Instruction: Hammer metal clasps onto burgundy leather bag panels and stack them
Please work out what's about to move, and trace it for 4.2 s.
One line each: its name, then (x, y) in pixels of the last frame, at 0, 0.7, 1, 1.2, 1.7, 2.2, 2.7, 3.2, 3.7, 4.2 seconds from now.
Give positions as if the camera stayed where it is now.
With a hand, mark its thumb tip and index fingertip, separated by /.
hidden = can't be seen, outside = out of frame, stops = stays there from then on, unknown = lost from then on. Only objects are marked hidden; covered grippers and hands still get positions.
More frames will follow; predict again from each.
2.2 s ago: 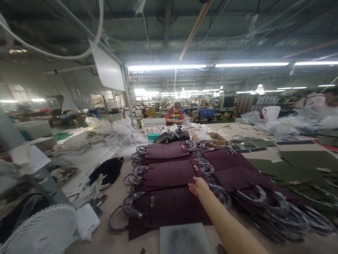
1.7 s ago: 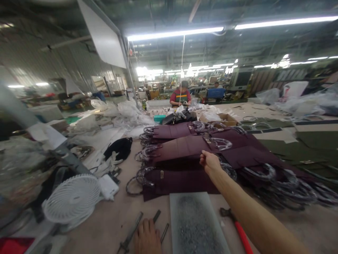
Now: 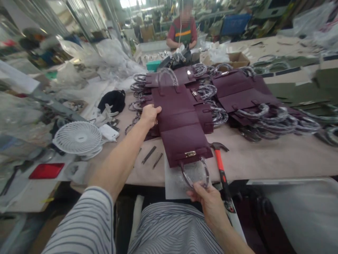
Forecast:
burgundy leather bag panel with handles: (178, 126) (178, 137) stops
two-pronged metal punch: (133, 162) (133, 162) (135, 158) (136, 156) (139, 150) (135, 153) (134, 154) (138, 152) (153, 158) (155, 161)
left hand: (163, 109)/(161, 106) (145, 154)/(146, 154) (149, 157)/(147, 154) (148, 158)/(146, 157) (147, 158)/(146, 159) (132, 156)/(132, 156) (133, 163)/(131, 161) (143, 159)/(142, 158) (162, 162)/(161, 160) (163, 165)/(163, 162)
right hand: (194, 182)/(196, 185) (185, 188)/(186, 200) (191, 188)/(190, 203) (192, 189)/(189, 206) (191, 193)/(193, 212) (199, 173)/(198, 170) (195, 167)/(196, 163) (182, 172)/(178, 163) (182, 172)/(175, 165) (182, 173)/(175, 164)

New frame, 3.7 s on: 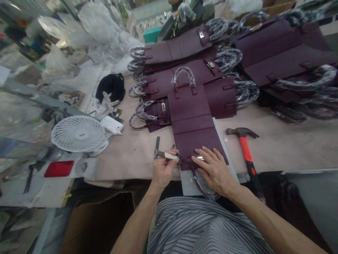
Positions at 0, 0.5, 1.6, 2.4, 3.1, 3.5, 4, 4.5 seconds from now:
claw hammer with orange and black handle: (247, 152) (247, 152) (247, 152) (260, 155) (262, 147) (262, 143) (260, 149) (260, 149)
two-pronged metal punch: (166, 155) (168, 158) (176, 156) (183, 158) (187, 160) (185, 160) (180, 159) (197, 148)
left hand: (177, 158)/(176, 155) (178, 160)/(177, 156) (183, 159)/(183, 158) (186, 162)/(189, 158) (187, 162)/(190, 159) (186, 163)/(189, 158) (185, 160)/(184, 157) (209, 152)/(206, 148)
right hand: (201, 166)/(191, 158) (200, 167)/(192, 157) (243, 154)/(242, 146) (256, 154)/(260, 161) unknown

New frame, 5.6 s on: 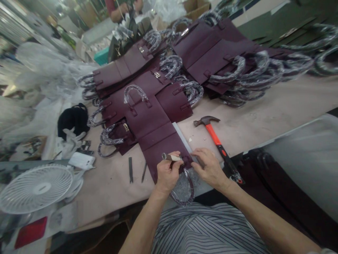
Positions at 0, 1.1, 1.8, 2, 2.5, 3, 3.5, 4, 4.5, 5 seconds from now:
claw hammer with orange and black handle: (215, 139) (218, 142) (227, 162) (230, 170) (209, 132) (212, 138) stops
two-pronged metal punch: (172, 157) (177, 158) (183, 157) (181, 159) (184, 157) (140, 154) (114, 168) (114, 173) stops
left hand: (179, 159)/(181, 158) (183, 161)/(184, 157) (185, 161)/(187, 160) (185, 161)/(186, 161) (185, 161)/(186, 163) (144, 153)/(149, 154) (132, 171)/(133, 169) (159, 179)/(164, 178) (156, 185)/(164, 180) (147, 182)/(153, 174)
right hand: (194, 161)/(192, 154) (216, 145)/(217, 152) unknown

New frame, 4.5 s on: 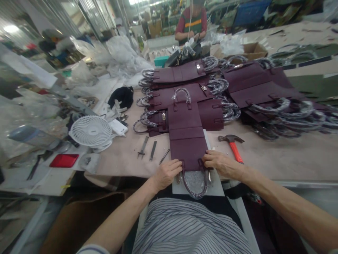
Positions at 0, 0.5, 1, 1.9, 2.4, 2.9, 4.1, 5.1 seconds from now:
claw hammer with orange and black handle: (236, 153) (236, 153) (236, 153) (236, 153) (236, 153) (236, 153) (236, 155) (215, 172)
flat dark metal chisel punch: (153, 150) (153, 150) (154, 146) (175, 151) (177, 156) (178, 158) (185, 159) (186, 160)
left hand: (176, 169)/(183, 169) (168, 164)/(175, 160) (154, 152)/(152, 151) (180, 154)/(176, 150) (181, 158)/(181, 155) (182, 159)/(183, 156) (186, 161)/(189, 159) (186, 161)/(190, 160)

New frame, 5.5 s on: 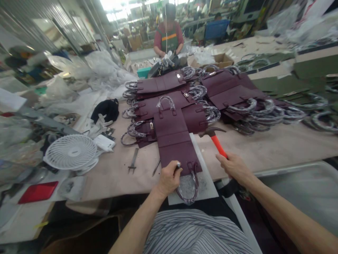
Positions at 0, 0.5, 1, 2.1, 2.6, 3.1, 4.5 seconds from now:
flat dark metal chisel punch: (178, 166) (180, 165) (178, 166) (170, 160) (176, 161) (180, 162) (182, 162)
left hand: (180, 168)/(182, 166) (180, 168)/(181, 165) (178, 168)/(180, 166) (173, 163)/(174, 161) (178, 165)/(179, 163) (181, 165)/(184, 163) (183, 166)/(185, 164)
right hand: (218, 154)/(222, 162) (191, 162)/(193, 152) (189, 164)/(191, 153) stops

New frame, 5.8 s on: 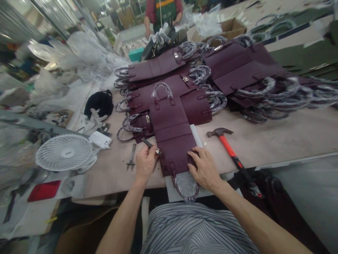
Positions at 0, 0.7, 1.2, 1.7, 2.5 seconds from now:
flat dark metal chisel punch: (150, 145) (148, 156) stops
thin metal rod punch: (156, 162) (158, 158) (169, 157) (173, 159) (180, 163)
left hand: (155, 147)/(155, 147) (157, 161)/(156, 162) (172, 156)/(170, 156) (174, 157)/(176, 159) (181, 162)/(184, 162)
right hand: (190, 163)/(188, 153) (189, 162)/(188, 152) (190, 163)/(188, 153) (190, 163)/(189, 153) (229, 156)/(231, 153)

